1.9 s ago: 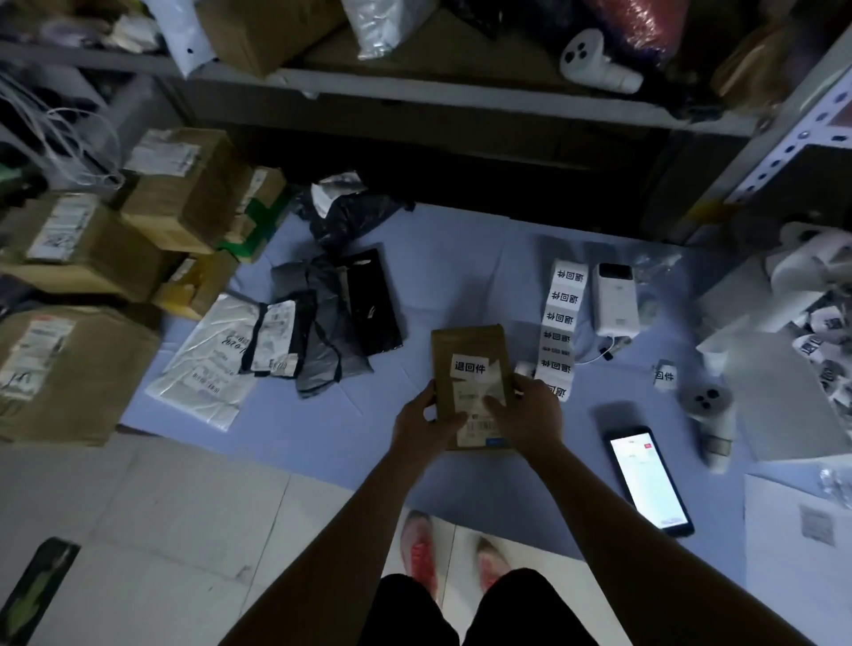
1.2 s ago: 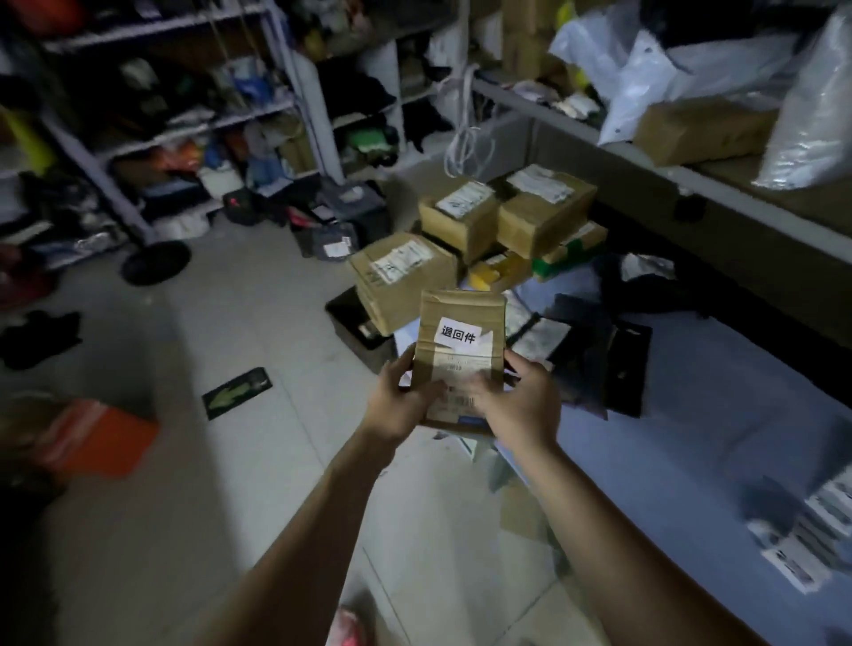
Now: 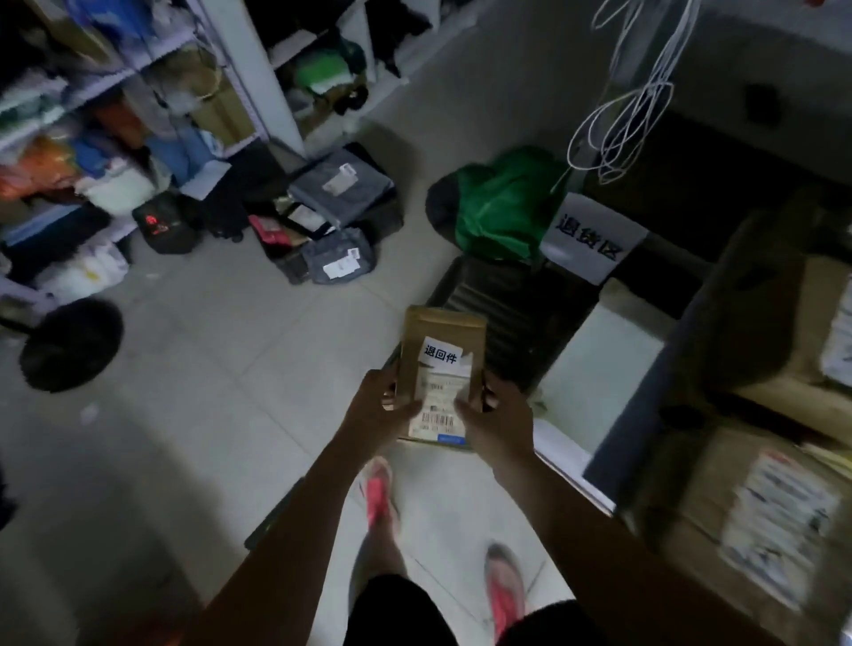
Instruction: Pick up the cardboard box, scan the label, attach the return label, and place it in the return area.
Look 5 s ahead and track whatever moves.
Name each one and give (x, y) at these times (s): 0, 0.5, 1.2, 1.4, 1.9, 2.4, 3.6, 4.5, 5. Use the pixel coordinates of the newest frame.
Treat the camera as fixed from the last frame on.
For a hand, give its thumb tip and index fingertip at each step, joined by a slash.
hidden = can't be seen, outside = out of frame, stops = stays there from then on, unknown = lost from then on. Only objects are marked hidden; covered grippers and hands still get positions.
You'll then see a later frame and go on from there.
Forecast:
small narrow cardboard box with blue-marked label: (441, 377) (421, 334) (429, 363) (441, 372) (445, 369) (444, 373) (444, 373) (444, 373) hidden
worn flat cardboard box marked 898: (752, 533) hidden hidden hidden hidden hidden (736, 516) outside outside
left hand: (427, 403)/(427, 357) (401, 329)/(403, 312) (417, 359)/(421, 345) (425, 373)/(433, 357) (423, 374)/(433, 353) (449, 262)/(461, 238) (703, 573)/(704, 528) outside outside
right hand: (457, 398)/(469, 385) (421, 342)/(436, 331) (429, 369)/(443, 363) (441, 375)/(455, 370) (450, 386)/(452, 378) (499, 311)/(511, 290) (769, 619)/(817, 610) outside outside

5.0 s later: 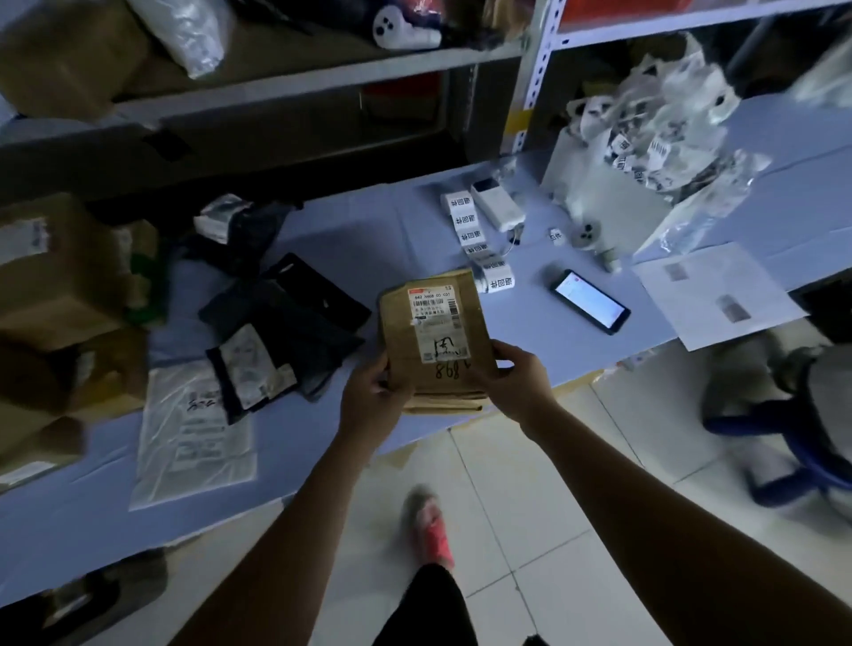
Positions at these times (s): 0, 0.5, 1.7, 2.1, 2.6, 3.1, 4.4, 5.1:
worn flat cardboard box marked 898: (435, 341) (440, 301) (449, 306) (457, 302) (451, 305) (456, 302) (463, 295) (467, 296)
black smartphone: (591, 301) (591, 301) (549, 264) (589, 267) (602, 261) (594, 297) (606, 278) (606, 278)
strip of white return labels: (474, 240) (474, 240) (474, 240) (474, 240) (474, 240) (474, 240) (472, 248) (497, 214)
left hand: (412, 382)/(420, 360) (444, 319)/(400, 307) (465, 327)/(413, 310) (475, 320)/(416, 303) (472, 324)/(413, 315) (456, 308)/(415, 289) (494, 270)/(471, 253) (540, 230)/(524, 215)
right hand: (464, 368)/(474, 345) (533, 298)/(542, 283) (530, 287)/(526, 252) (569, 297)/(552, 250) (573, 292)/(571, 250) (561, 312)/(577, 285) (488, 289)/(497, 264) (539, 157)/(542, 148)

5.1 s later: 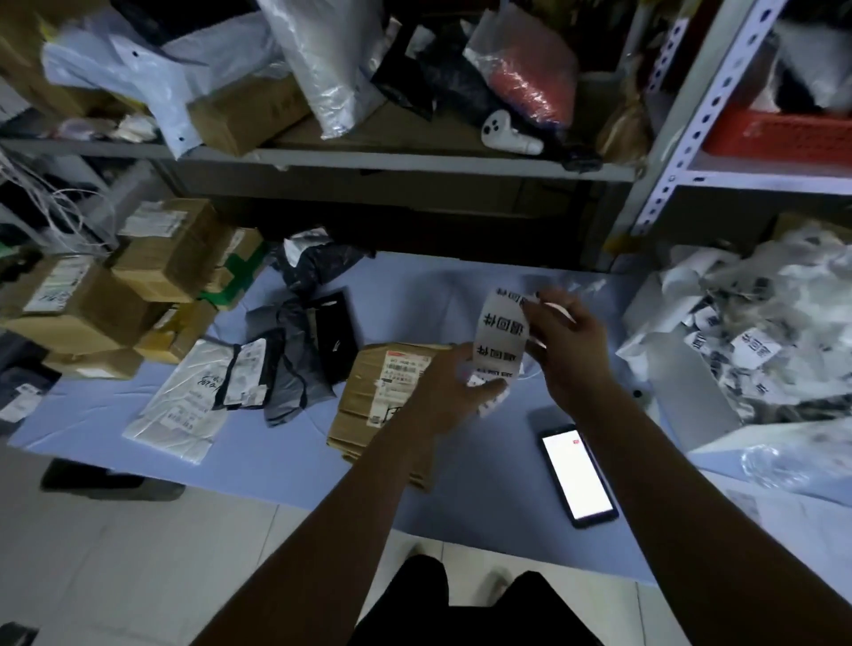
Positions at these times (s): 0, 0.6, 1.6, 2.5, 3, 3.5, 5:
strip of white return labels: (498, 340) (473, 338) (471, 317) (473, 350) (488, 323) (483, 324) (464, 304)
left hand: (501, 383)/(494, 358) (441, 252)/(445, 249) (410, 227)/(410, 225) (460, 280)/(464, 276) (496, 293)/(490, 313) (467, 316)/(461, 310) (469, 259)/(469, 286)
right hand: (525, 308)/(535, 300) (501, 385)/(497, 374) (517, 403)/(518, 404) (491, 399)/(489, 398) (520, 349)/(513, 353) (498, 405)/(517, 372) (499, 303)/(502, 295)

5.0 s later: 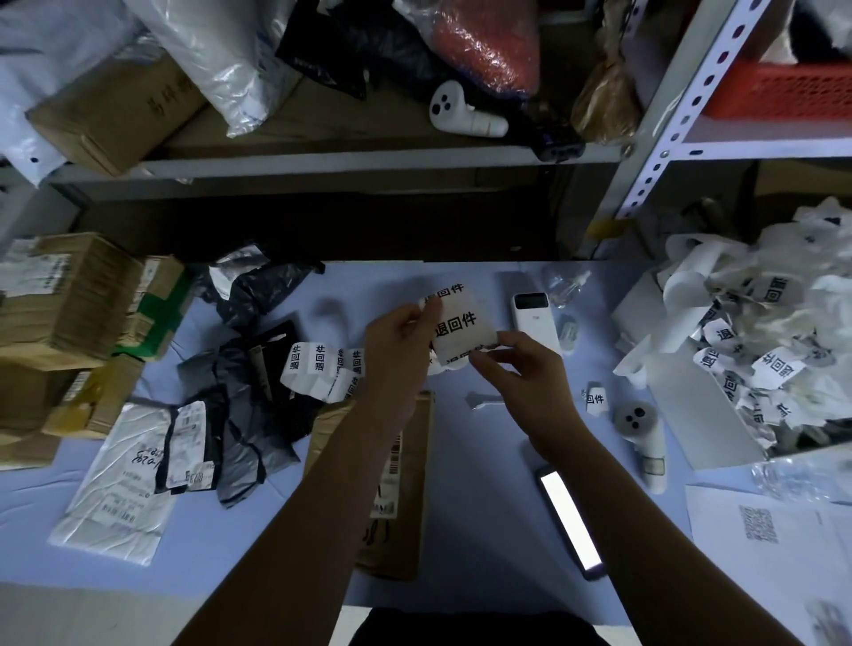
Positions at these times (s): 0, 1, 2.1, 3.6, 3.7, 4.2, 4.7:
worn flat cardboard box marked 898: (379, 480) (379, 480) (379, 480) (379, 480) (379, 480) (373, 480) (230, 581)
strip of white return labels: (433, 340) (363, 364) (411, 352) stops
single white return sticker: hidden (472, 339) (489, 437) (336, 456) (334, 457) (335, 457) (162, 569)
left hand: (431, 303)/(436, 333) (474, 351)/(456, 325) (479, 420)/(492, 428) (319, 442)/(323, 438) (319, 442)/(322, 437) (317, 475)/(322, 452) (138, 627)/(128, 575)
right hand: (475, 354)/(478, 342) (487, 353)/(483, 365) (502, 425)/(503, 438) (347, 442)/(345, 440) (344, 446)/(343, 442) (387, 501)/(426, 471) (247, 633)/(259, 586)

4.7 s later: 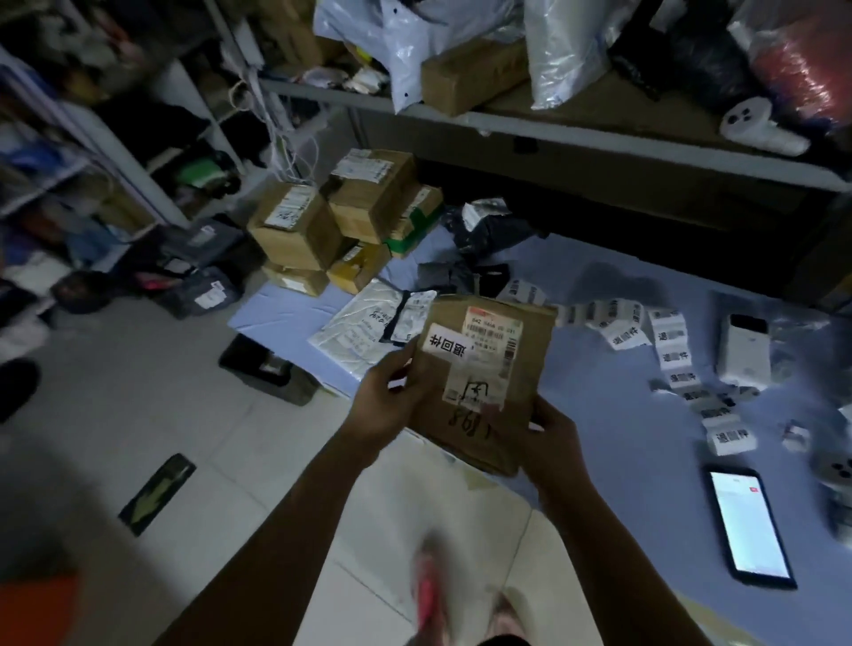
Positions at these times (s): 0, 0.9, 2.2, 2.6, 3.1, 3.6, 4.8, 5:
worn flat cardboard box marked 898: (477, 380) (95, 378) (312, 312) stops
single white return sticker: (447, 346) (85, 366) (306, 308) stops
left hand: (434, 367)/(429, 339) (58, 389)/(67, 369) (296, 323)/(302, 306) (291, 327)/(300, 312) (227, 232)/(239, 218) (176, 190)/(192, 169) (272, 220)/(290, 216) (269, 223)/(283, 211)
right hand: (489, 409)/(497, 390) (103, 392)/(123, 385) (305, 324)/(324, 316) (304, 331)/(320, 318) (243, 245)/(259, 233) (190, 221)/(214, 199) (279, 224)/(318, 218) (269, 219)/(307, 211)

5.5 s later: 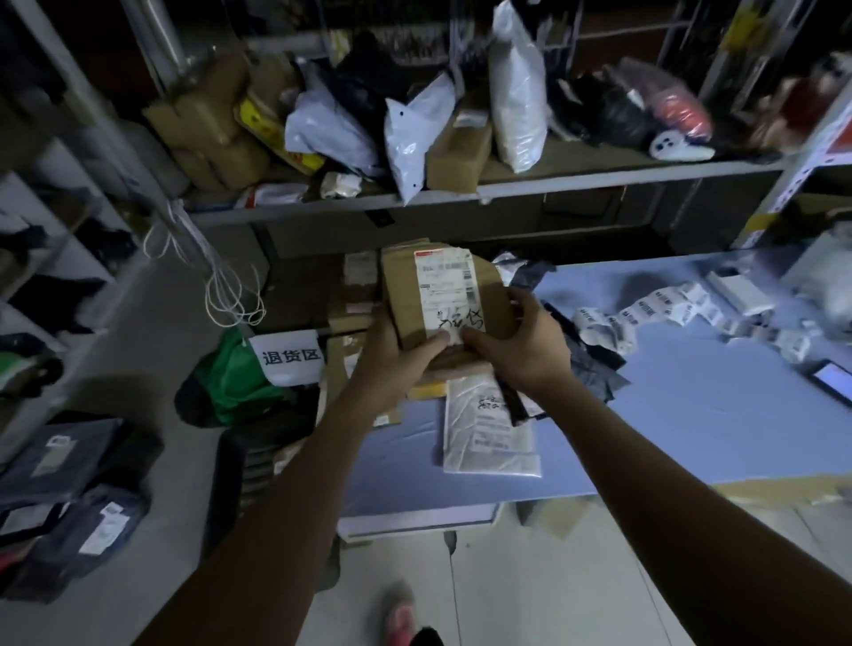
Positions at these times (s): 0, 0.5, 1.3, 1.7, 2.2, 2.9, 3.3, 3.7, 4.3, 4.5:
chunky cardboard box with scribbled label: (446, 304) (705, 406) (724, 371) (731, 366) (746, 366) (777, 361) (769, 365) (768, 373) stops
black smartphone: (835, 381) (835, 381) (835, 381) (848, 395) outside outside outside outside outside outside
strip of white return labels: (672, 306) (672, 306) (672, 306) (672, 306) (672, 306) (672, 306) (672, 306) (672, 306) (670, 308) (690, 302)
left hand: (449, 335)/(428, 309) (746, 428)/(704, 391) (786, 381)/(719, 358) (808, 378)/(728, 360) (817, 386)/(739, 361) (848, 388)/(775, 354) (832, 383)/(754, 365) (809, 384)/(735, 374) (762, 372)/(715, 375) (732, 351)/(702, 350)
right hand: (463, 329)/(505, 290) (773, 428)/(785, 404) (824, 369)/(830, 356) (833, 397)/(848, 374) outside outside outside outside (793, 358)/(781, 338) (794, 329)/(787, 324)

